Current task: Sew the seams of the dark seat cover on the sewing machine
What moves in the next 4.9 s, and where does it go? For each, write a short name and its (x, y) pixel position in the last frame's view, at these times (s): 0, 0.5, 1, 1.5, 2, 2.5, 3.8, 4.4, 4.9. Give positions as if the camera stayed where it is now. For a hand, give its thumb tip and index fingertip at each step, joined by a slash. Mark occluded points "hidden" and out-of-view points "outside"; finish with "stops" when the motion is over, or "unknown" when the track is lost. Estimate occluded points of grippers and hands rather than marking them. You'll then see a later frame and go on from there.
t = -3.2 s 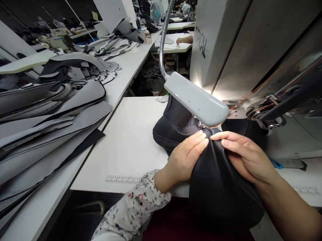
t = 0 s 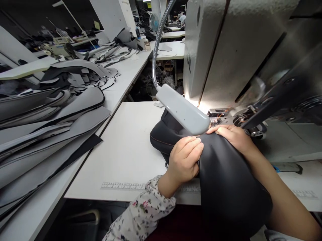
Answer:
dark seat cover: (214, 166) (212, 163) (194, 151) (199, 151) (191, 149) (186, 145) (196, 150) (200, 149) (201, 156)
blue thread snips: (277, 169) (277, 169) (277, 169) (261, 166) hidden hidden (254, 156) (240, 159) (287, 173)
left hand: (197, 153)/(206, 146) (194, 153)/(206, 147) (231, 158)/(219, 148) (227, 157)/(219, 145) (222, 159)/(221, 145) (224, 158)/(223, 154) (218, 157)/(225, 143) (214, 160)/(235, 153) (179, 185)/(190, 181)
right hand: (213, 129)/(208, 133) (214, 128)/(207, 132) (251, 170)/(240, 161) (266, 172)/(260, 168) (234, 146)/(224, 130) (216, 140)/(215, 136) (237, 151)/(231, 140) (226, 153)/(220, 146) unknown

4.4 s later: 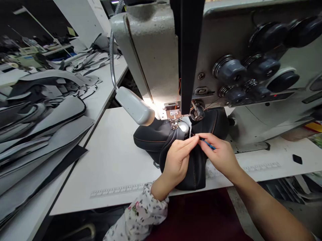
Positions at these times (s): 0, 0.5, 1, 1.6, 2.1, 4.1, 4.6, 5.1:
dark seat cover: (179, 142) (181, 149) (182, 152) (182, 150) (184, 157) (195, 148) (192, 146) (193, 149)
blue thread snips: (207, 144) (252, 150) (282, 154) (275, 146) (266, 149) stops
left hand: (189, 149)/(202, 139) (162, 178)/(171, 172) (161, 163)/(165, 169) (166, 158)/(169, 158) (147, 132)/(142, 129) (167, 141)/(176, 142) (162, 156)/(171, 164) (168, 159)/(171, 156)

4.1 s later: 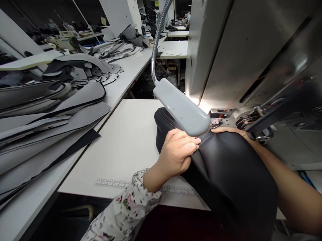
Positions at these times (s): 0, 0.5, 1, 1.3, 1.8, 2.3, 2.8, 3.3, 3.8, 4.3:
dark seat cover: (219, 164) (213, 159) (211, 161) (207, 161) (194, 157) (200, 162) (202, 162) (204, 159) (197, 149) (203, 153)
left hand: (189, 149)/(200, 152) (179, 163)/(186, 173) (183, 167)/(184, 163) (184, 161)/(185, 158) (167, 120)/(170, 126) (183, 164)/(199, 161) (186, 154)/(193, 160) (187, 143)/(197, 147) (210, 178)/(220, 172) (210, 186)/(219, 185)

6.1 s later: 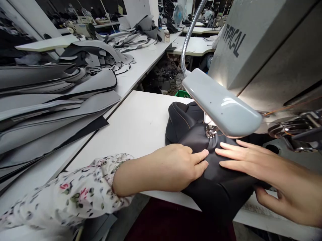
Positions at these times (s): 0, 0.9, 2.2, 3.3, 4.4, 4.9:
dark seat cover: (211, 161) (212, 160) (211, 152) (212, 148) (205, 148) (204, 145)
left hand: (191, 170)/(203, 165) (194, 161)/(205, 158) (196, 149)/(208, 152) (202, 157)/(201, 160) (202, 153)/(201, 156) (211, 154)/(209, 153)
right hand: (246, 179)/(222, 164) (244, 168)/(225, 166) (230, 186)/(220, 182) (213, 188)/(207, 167) (215, 172)/(207, 155) (226, 163)/(218, 158)

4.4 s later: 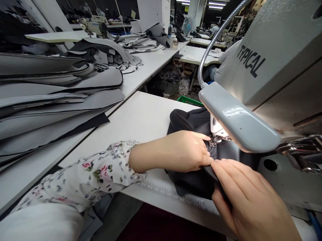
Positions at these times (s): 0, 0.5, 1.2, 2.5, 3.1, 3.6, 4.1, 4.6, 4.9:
dark seat cover: (209, 157) (207, 154) (211, 156) (210, 154) (214, 156) (218, 160) (217, 160) (211, 161) (202, 166)
left hand: (205, 162)/(203, 165) (215, 164)/(212, 163) (218, 164)/(214, 164) (220, 156)/(211, 159) (223, 151)/(208, 151) (227, 156)/(212, 153) (218, 162)/(210, 164) (214, 168)/(215, 161) (204, 161)/(211, 163)
right hand: (218, 183)/(211, 164) (229, 175)/(221, 169) (234, 170)/(221, 160) (198, 197)/(195, 193) (219, 169)/(220, 154) (225, 171)/(213, 155) (216, 181)/(210, 159) unknown

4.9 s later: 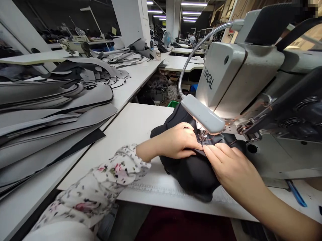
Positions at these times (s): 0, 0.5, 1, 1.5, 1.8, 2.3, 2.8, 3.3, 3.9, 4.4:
dark seat cover: (196, 157) (195, 155) (195, 156) (195, 151) (194, 152) (193, 148) (194, 147) (195, 147) (173, 146) (181, 146)
left hand: (197, 153)/(203, 154) (196, 153)/(202, 154) (200, 152)/(203, 152) (201, 151)/(204, 152) (201, 152)/(206, 150) (203, 154)/(209, 148) (205, 151)/(209, 145) (179, 149)/(178, 135) (162, 177)/(158, 180) (234, 184)/(211, 150)
right hand: (215, 157)/(205, 149) (214, 157)/(203, 148) (214, 154)/(205, 146) (216, 151)/(206, 144) (218, 148)/(206, 142) (219, 144)/(206, 140) (218, 153)/(208, 146) (199, 190)/(189, 185) (202, 175)/(196, 176) (208, 175)/(203, 164)

